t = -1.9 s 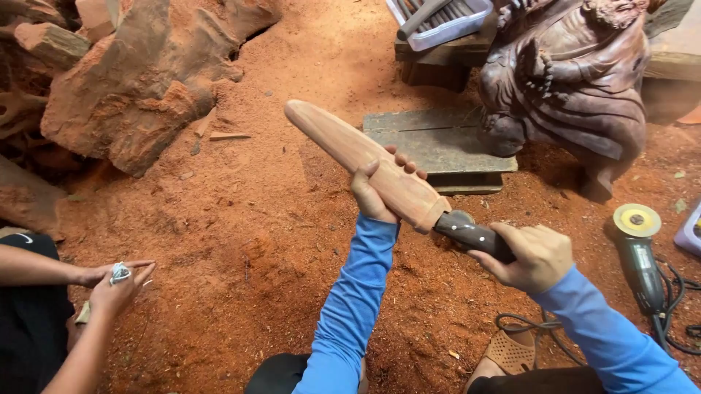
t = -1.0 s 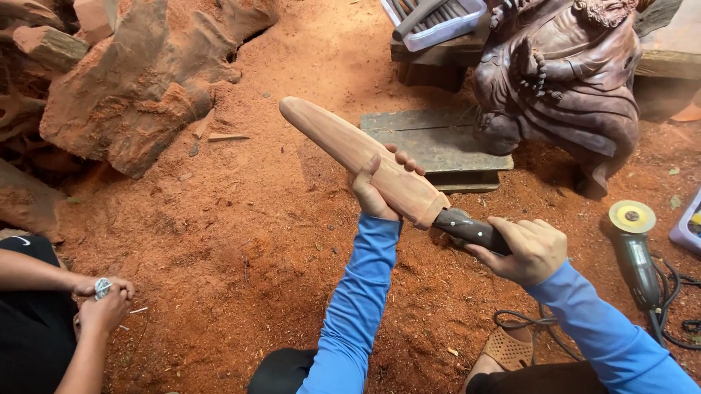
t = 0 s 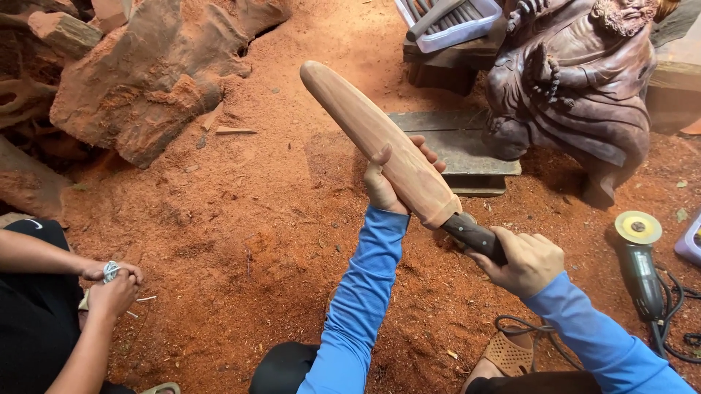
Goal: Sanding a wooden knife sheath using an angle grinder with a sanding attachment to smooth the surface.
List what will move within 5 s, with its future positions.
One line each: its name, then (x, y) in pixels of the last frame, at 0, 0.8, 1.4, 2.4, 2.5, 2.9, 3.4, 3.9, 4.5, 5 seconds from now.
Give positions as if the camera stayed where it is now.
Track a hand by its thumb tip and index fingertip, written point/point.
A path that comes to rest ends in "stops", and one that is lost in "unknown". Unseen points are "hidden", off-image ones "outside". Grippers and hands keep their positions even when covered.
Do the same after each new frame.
light wooden knife sheath: (381, 143) (386, 155) (386, 148) (463, 83) (444, 92) (434, 94) (382, 69) (337, 63) (360, 91) (357, 89)
knife with dark handle: (478, 238) (485, 238) (484, 234) (505, 227) (498, 219) (505, 211) (522, 207) (544, 189) (563, 191) (573, 191)
left hand: (389, 149)/(420, 140) (397, 152)/(414, 144) (397, 154)/(421, 140) (480, 101)/(476, 101) (488, 120)/(467, 119) (474, 124)/(464, 110) (416, 99)/(427, 59) (365, 96)/(386, 57) (434, 129)/(466, 98) (450, 136)/(468, 97)
right hand: (474, 255)/(492, 230) (482, 256)/(500, 229) (483, 247)/(500, 225) (499, 258)/(480, 242) (492, 241)/(481, 211) (480, 193)/(485, 209) (498, 213)/(517, 206) (515, 193)/(559, 179) (532, 192)/(579, 178) (545, 199)/(584, 170)

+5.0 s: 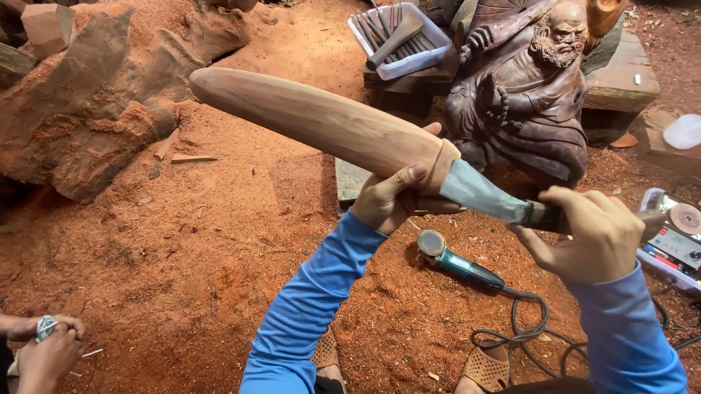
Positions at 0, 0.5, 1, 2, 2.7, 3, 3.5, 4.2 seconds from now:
light wooden knife sheath: (326, 125) (323, 125) (310, 121) (330, 130) (369, 151) (365, 153) (366, 164) (373, 161)
knife with dark handle: (537, 214) (527, 209) (534, 224) (469, 244) (466, 231) (465, 240) (472, 253) (478, 253)
left hand: (423, 170)/(434, 129) (427, 169)/(437, 133) (414, 174)/(432, 132) (349, 132)/(370, 128) (385, 148)/(404, 152) (390, 158)/(399, 151) (401, 183)/(410, 166) (414, 190)/(422, 169)
right hand: (513, 223)/(544, 195) (525, 231)/(480, 193) (505, 236)/(541, 191) (463, 259)/(468, 235) (458, 247)/(473, 216) (463, 260)/(484, 238) (465, 272)/(490, 249) (470, 269)/(490, 246)

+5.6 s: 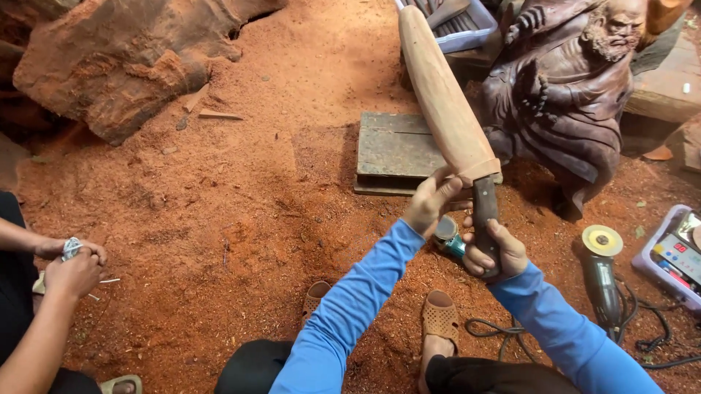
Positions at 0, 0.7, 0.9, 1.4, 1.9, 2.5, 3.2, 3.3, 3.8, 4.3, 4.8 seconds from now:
light wooden knife sheath: (447, 96) (409, 125) (408, 134) (414, 136) stops
knife with dark handle: (485, 216) (348, 188) (325, 183) (330, 176) (353, 166) stops
green angle grinder with gray sanding disc: (455, 246) (473, 242) (467, 254) (464, 263) (459, 257) (483, 208) (497, 223) (495, 226) (512, 232) (513, 248) (522, 238)
left hand: (459, 179)/(461, 165) (399, 172)/(383, 158) (386, 176)/(374, 154) (388, 174)/(379, 152) (377, 179)/(372, 177) (480, 268)/(479, 245) (483, 275)/(474, 254) (480, 271)/(469, 251) (491, 283)/(477, 246) (289, 298)/(288, 296) (279, 310)/(280, 311)
right hand: (493, 223)/(465, 220) (479, 252)/(485, 244) (472, 266)/(483, 252) (469, 277)/(478, 256) (460, 275)/(468, 264) (469, 238)/(461, 218) (467, 234)/(478, 214) (471, 231)/(481, 216) (507, 225)/(542, 192) (535, 243)/(528, 206) (534, 226)/(525, 204)

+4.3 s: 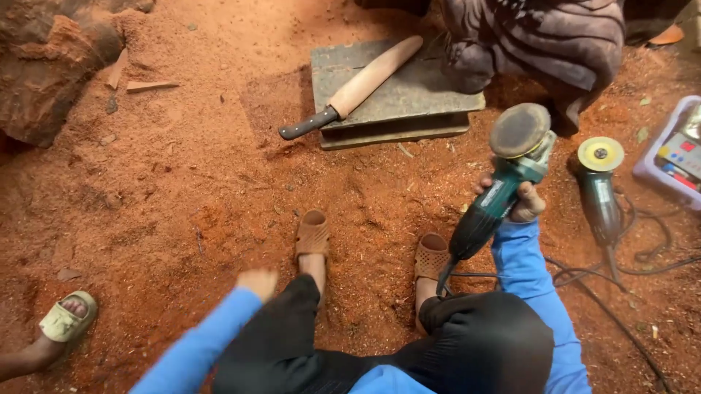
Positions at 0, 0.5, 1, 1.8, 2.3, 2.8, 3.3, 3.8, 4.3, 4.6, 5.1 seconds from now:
knife with dark handle: (309, 124) (309, 124) (309, 124) (309, 124) (309, 124) (309, 124) (309, 124) (309, 124) (309, 124) (309, 124) (316, 140)
green angle grinder with gray sanding disc: (498, 195) (505, 182) (476, 147) (448, 186) (436, 180) (417, 170) (429, 179) (426, 176) (414, 167) (417, 156) (419, 116)
left hand: (272, 279)/(272, 275) (267, 290)/(269, 289) (284, 295)/(288, 295) (437, 251)/(435, 214) (423, 245)/(419, 216) (404, 230)/(403, 199) (413, 233)/(403, 213) (411, 232)/(402, 212) (411, 225)/(401, 210) (368, 177)/(356, 178) (316, 154)/(309, 139)
right hand: (522, 186)/(513, 142) (519, 170)/(508, 142) (482, 138)/(487, 110) (427, 188)/(474, 144) (414, 178)/(452, 139) (413, 166)/(439, 141) (431, 168)/(455, 151) (425, 167)/(446, 153) (395, 147)/(421, 133) (406, 151)/(438, 109) (407, 132)/(420, 83)

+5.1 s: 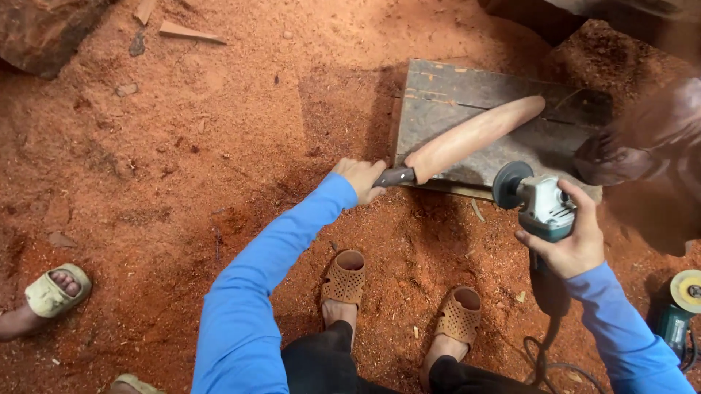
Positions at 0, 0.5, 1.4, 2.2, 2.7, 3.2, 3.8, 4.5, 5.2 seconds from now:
light wooden knife sheath: (473, 136) (453, 153) (456, 149) (460, 150) (456, 149) (462, 151) (453, 134) (453, 138) (451, 142)
knife with dark handle: (388, 177) (369, 198) (376, 194) (384, 193) (372, 193) (376, 197) (352, 148) (363, 142) (378, 149)
green angle grinder with gray sanding disc: (545, 224) (454, 212) (461, 201) (442, 204) (444, 216) (448, 197) (484, 208) (460, 201) (497, 209)
left hand: (383, 192)/(378, 170) (363, 212)/(354, 195) (378, 205)/(388, 165) (368, 206)/(368, 191) (368, 210)/(370, 190) (363, 213)/(359, 195) (329, 139)/(332, 135) (337, 104)/(325, 125) (364, 114)/(361, 115)
right hand: (519, 235)/(562, 184) (453, 236)/(447, 183) (447, 217)/(459, 169) (437, 223)/(439, 174) (442, 236)/(441, 187) (438, 215)/(447, 164) (471, 229)/(494, 177) (446, 214)/(485, 159) (480, 225)/(516, 182)

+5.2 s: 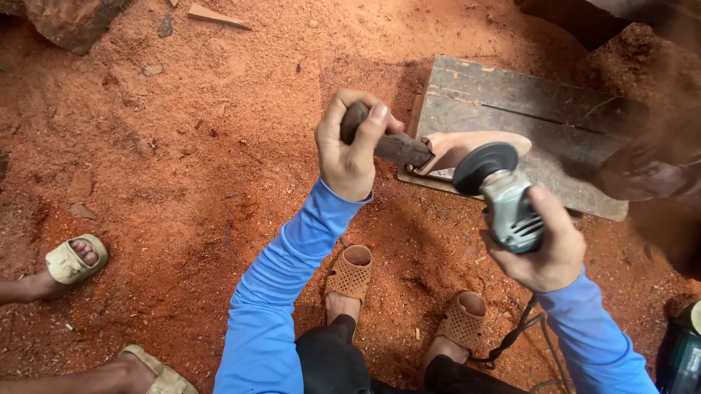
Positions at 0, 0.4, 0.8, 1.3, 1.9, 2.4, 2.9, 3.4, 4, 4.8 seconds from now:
light wooden knife sheath: (471, 144) (484, 144) (455, 160) (453, 164) (486, 163) (488, 167) (486, 169) (489, 165) (464, 169) (478, 154)
knife with dark handle: (394, 146) (401, 152) (421, 163) (398, 178) (412, 196) (404, 190) (419, 235) (425, 171) (436, 181) (440, 173)
green angle grinder with gray sanding disc: (513, 217) (487, 216) (526, 204) (521, 218) (520, 237) (540, 240) (525, 247) (521, 241) (543, 217) (528, 227)
left hand: (383, 108)/(379, 109) (389, 117)/(375, 115) (411, 142)/(396, 142) (444, 172)/(417, 169) (448, 189)/(434, 191) (439, 183)/(425, 185) (456, 246)/(438, 235) (411, 164)/(393, 169) (432, 227)/(415, 222) (420, 213)/(399, 222)
right hand: (494, 232)/(536, 190) (474, 244)/(500, 194) (498, 226)/(556, 177) (500, 241)/(547, 192) (501, 264)/(538, 216) (518, 264)/(567, 219) (500, 275)/(546, 222) (506, 270)/(541, 224) (511, 242)/(570, 183) (501, 259)/(553, 198)

